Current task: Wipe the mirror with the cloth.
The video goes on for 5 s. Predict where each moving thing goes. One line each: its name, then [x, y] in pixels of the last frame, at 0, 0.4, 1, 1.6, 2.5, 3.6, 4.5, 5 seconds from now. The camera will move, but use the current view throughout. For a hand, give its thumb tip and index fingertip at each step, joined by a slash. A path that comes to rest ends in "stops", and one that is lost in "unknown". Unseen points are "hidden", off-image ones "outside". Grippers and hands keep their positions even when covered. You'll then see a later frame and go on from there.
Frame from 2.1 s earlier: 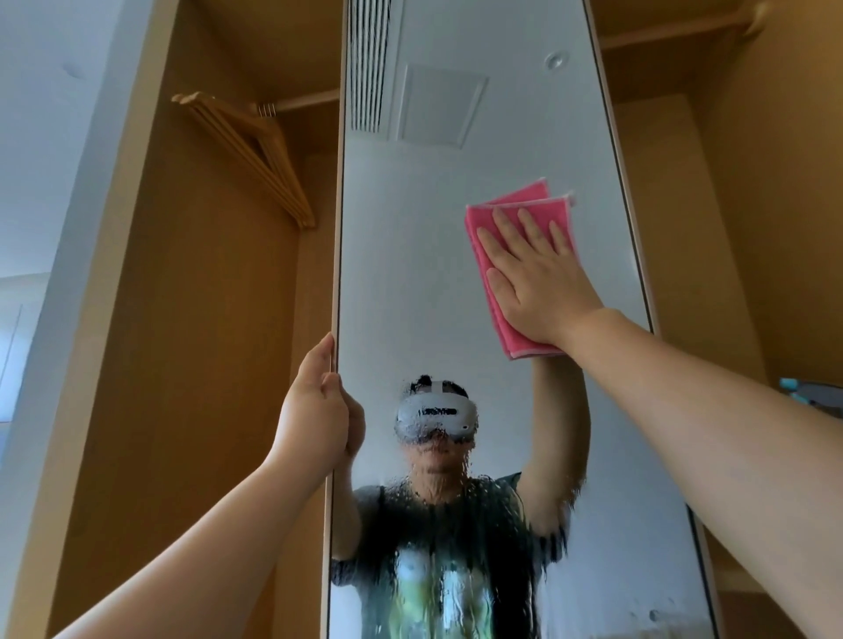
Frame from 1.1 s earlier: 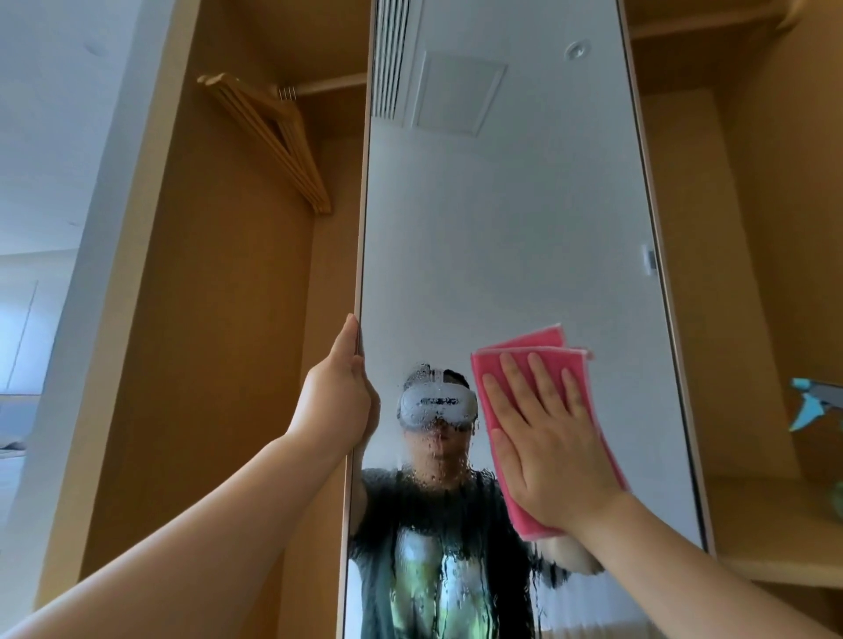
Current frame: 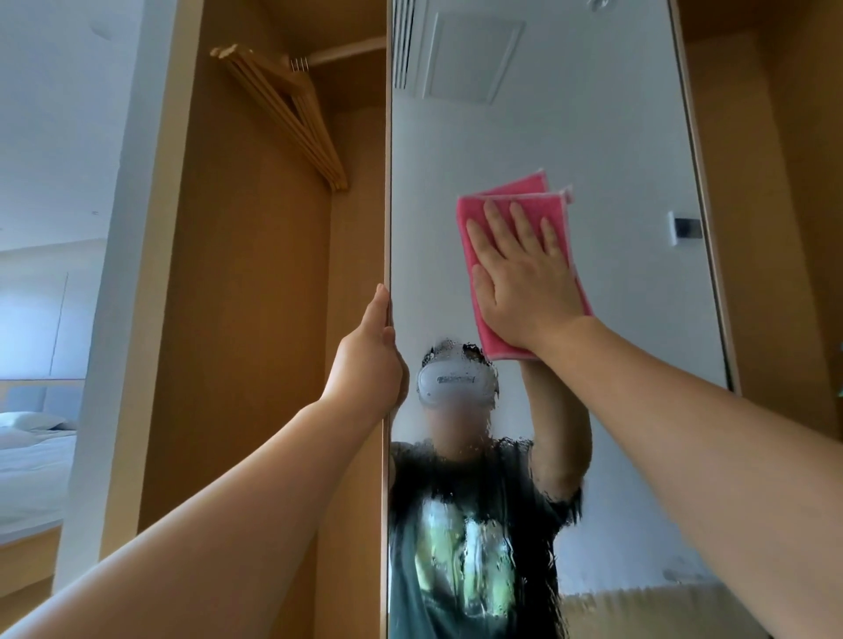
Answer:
pink cleaning cloth: [519, 267] [510, 338] [495, 401] [448, 263] [452, 431] [448, 465] [447, 581] [475, 558]
left hand: [380, 335]/[379, 280] [381, 337]/[379, 279] [384, 338]/[380, 278] [384, 341]/[382, 278] [386, 356]/[382, 278] [376, 545]/[397, 467] [382, 559]/[381, 464] [369, 553]/[379, 462]
right hand: [478, 263]/[475, 220] [467, 336]/[468, 290] [453, 399]/[447, 344] [403, 256]/[402, 210] [401, 434]/[399, 372] [407, 468]/[402, 406] [395, 585]/[403, 506] [439, 562]/[431, 489]

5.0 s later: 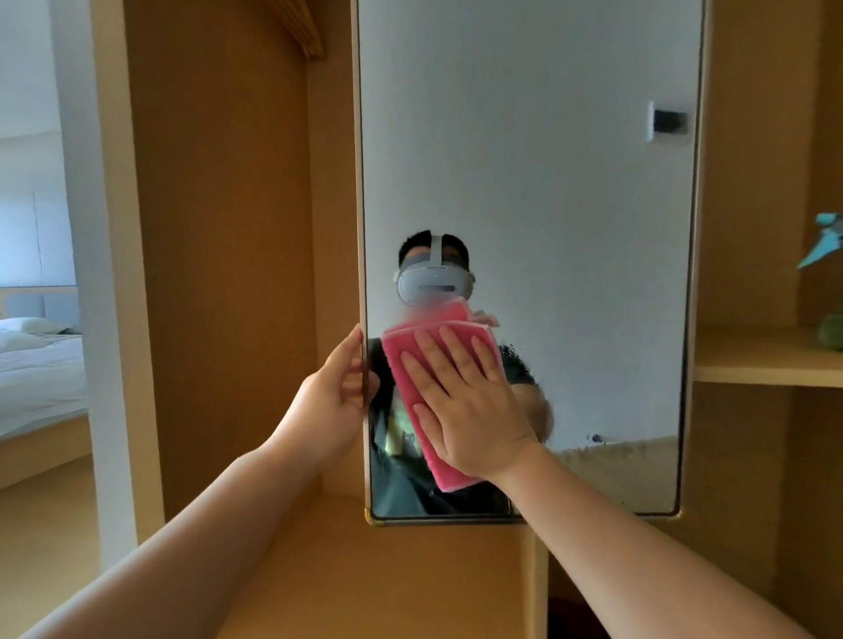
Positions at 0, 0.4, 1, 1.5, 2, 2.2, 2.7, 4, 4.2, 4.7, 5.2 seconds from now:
pink cleaning cloth: [445, 395] [515, 334] [533, 366] [550, 417] [580, 377] [629, 343] [648, 388] [573, 448] [551, 451] [476, 457] [437, 465]
right hand: [415, 399]/[407, 342] [481, 338]/[481, 284] [496, 361]/[503, 308] [512, 415]/[520, 358] [543, 375]/[550, 317] [592, 333]/[610, 278] [611, 381]/[632, 329] [535, 445]/[559, 393] [513, 448]/[537, 395] [432, 456]/[456, 401] [386, 477]/[410, 419]

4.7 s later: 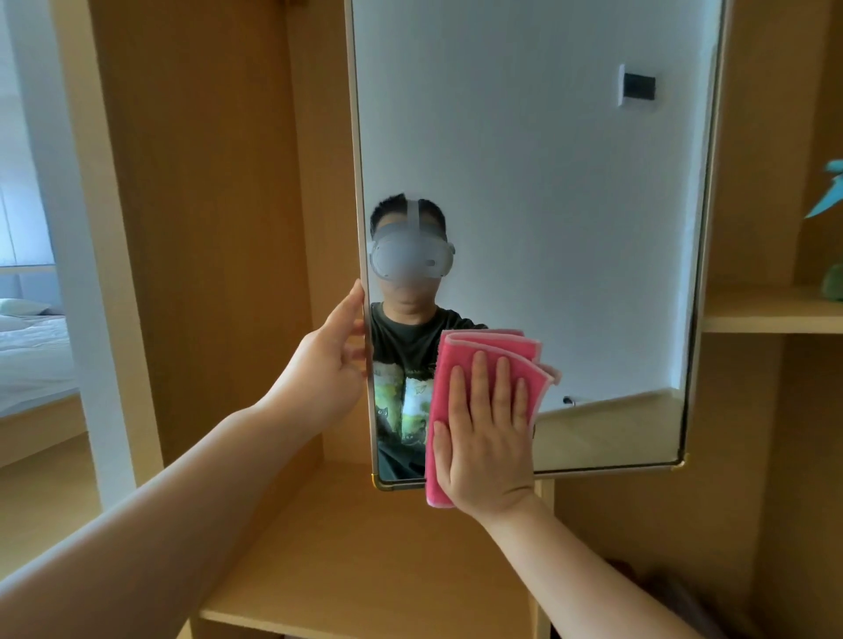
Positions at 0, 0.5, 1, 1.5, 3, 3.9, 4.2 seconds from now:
pink cleaning cloth: [485, 412] [445, 422] [407, 436] [329, 457] outside outside outside
left hand: [352, 365]/[365, 279] [364, 366]/[364, 278] [359, 369]/[362, 279] [292, 313]/[328, 261] outside outside outside
right hand: [439, 414]/[463, 358] [393, 436]/[416, 377] [370, 482]/[377, 423] [322, 425]/[329, 428] outside outside outside

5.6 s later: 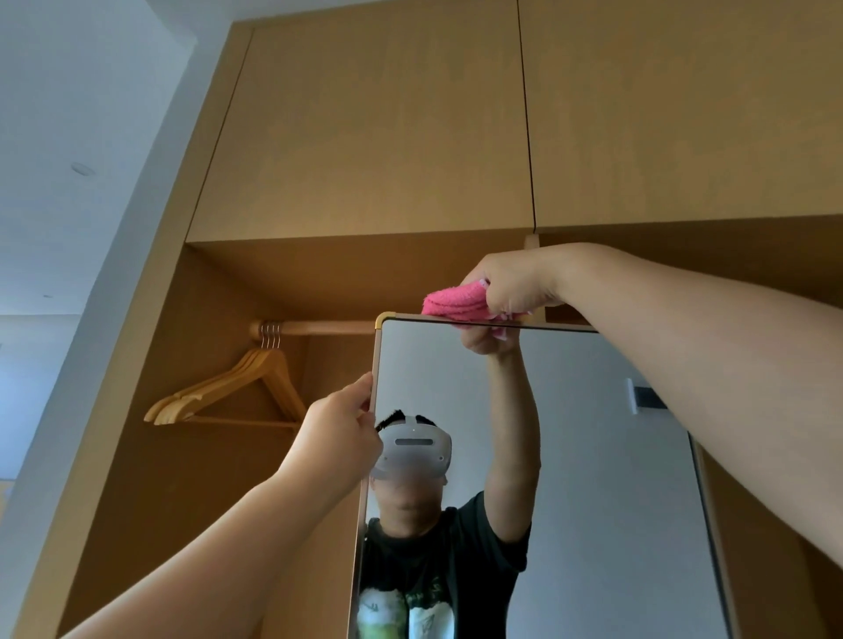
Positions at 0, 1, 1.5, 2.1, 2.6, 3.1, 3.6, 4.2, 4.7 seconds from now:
pink cleaning cloth: [458, 302] [539, 307] [580, 308] [634, 315] [653, 315] [684, 334] [692, 378] [711, 431] [722, 476]
left hand: [368, 412]/[391, 371] [364, 413]/[363, 367] [366, 412]/[363, 370] unknown
right hand: [493, 313]/[486, 320] [576, 308]/[569, 323] [613, 318]/[604, 329] [671, 333]/[636, 341] [688, 339]/[631, 310] [694, 367]/[666, 326] [692, 410]/[673, 372] [697, 458]/[680, 431] [713, 511]/[692, 478]

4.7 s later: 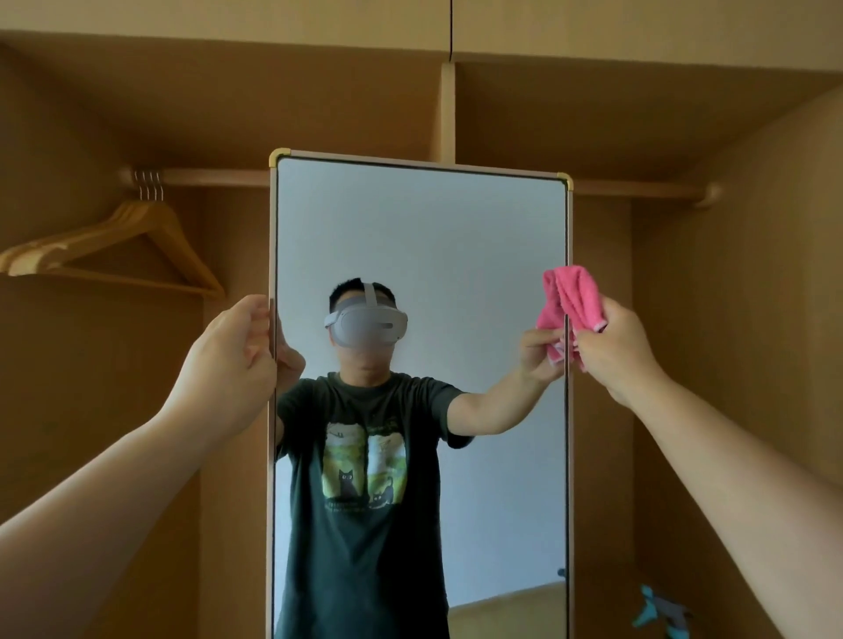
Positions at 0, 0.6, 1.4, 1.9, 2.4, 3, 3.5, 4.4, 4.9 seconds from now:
pink cleaning cloth: [581, 298] [582, 342] [586, 408] [590, 443] [589, 490] [590, 534] [585, 572] outside outside
left hand: [258, 348]/[275, 305] [245, 392]/[268, 358] [257, 462]/[277, 438] [294, 536]/[319, 509] [316, 604]/[339, 564] [335, 614]/[360, 573] outside/[375, 607] outside outside
right hand: [569, 325]/[559, 301] [565, 365]/[557, 346] [564, 424]/[560, 405] [575, 459]/[569, 444] [579, 507]/[572, 498] [579, 547]/[574, 555] [581, 598]/[570, 585] outside outside

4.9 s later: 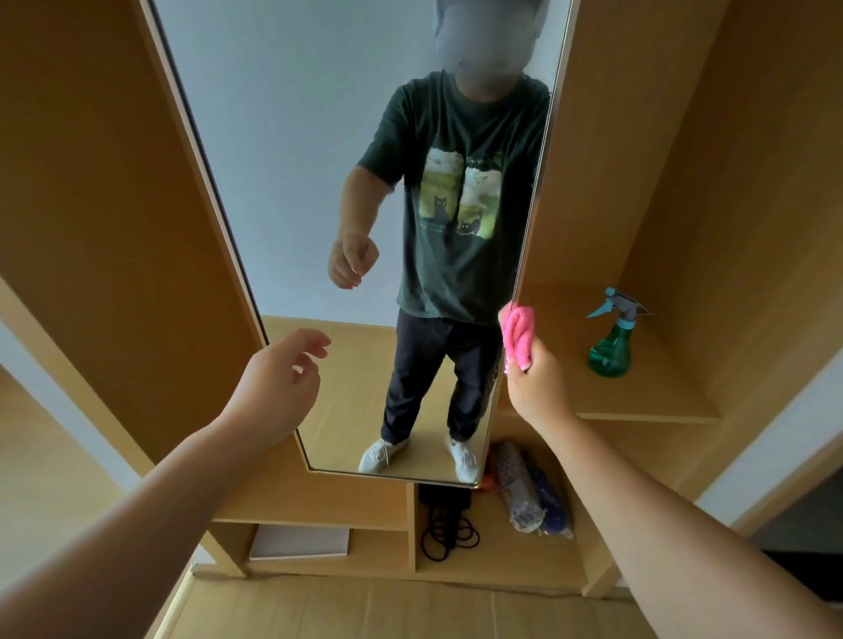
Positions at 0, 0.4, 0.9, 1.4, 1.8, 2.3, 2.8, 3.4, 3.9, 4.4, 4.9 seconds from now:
pink cleaning cloth: [520, 337] [518, 352] [514, 385] [512, 401] [506, 421] [502, 439] [496, 460] [512, 475] [514, 384] [398, 181] outside
left hand: [305, 361]/[329, 336] [250, 372]/[254, 339] [272, 390]/[272, 350] [278, 401]/[272, 356] [283, 417]/[279, 375] [287, 443]/[288, 398] [293, 462]/[296, 415] [327, 492]/[346, 476] [511, 380]/[496, 332] [379, 172]/[379, 140] outside
right hand: [515, 350]/[507, 346] [511, 370]/[506, 357] [502, 402]/[502, 385] [503, 417]/[503, 406] [501, 436]/[499, 428] [496, 457]/[495, 439] [490, 474]/[491, 448] [507, 486]/[508, 473] [527, 371]/[520, 358] [422, 178]/[406, 136] outside

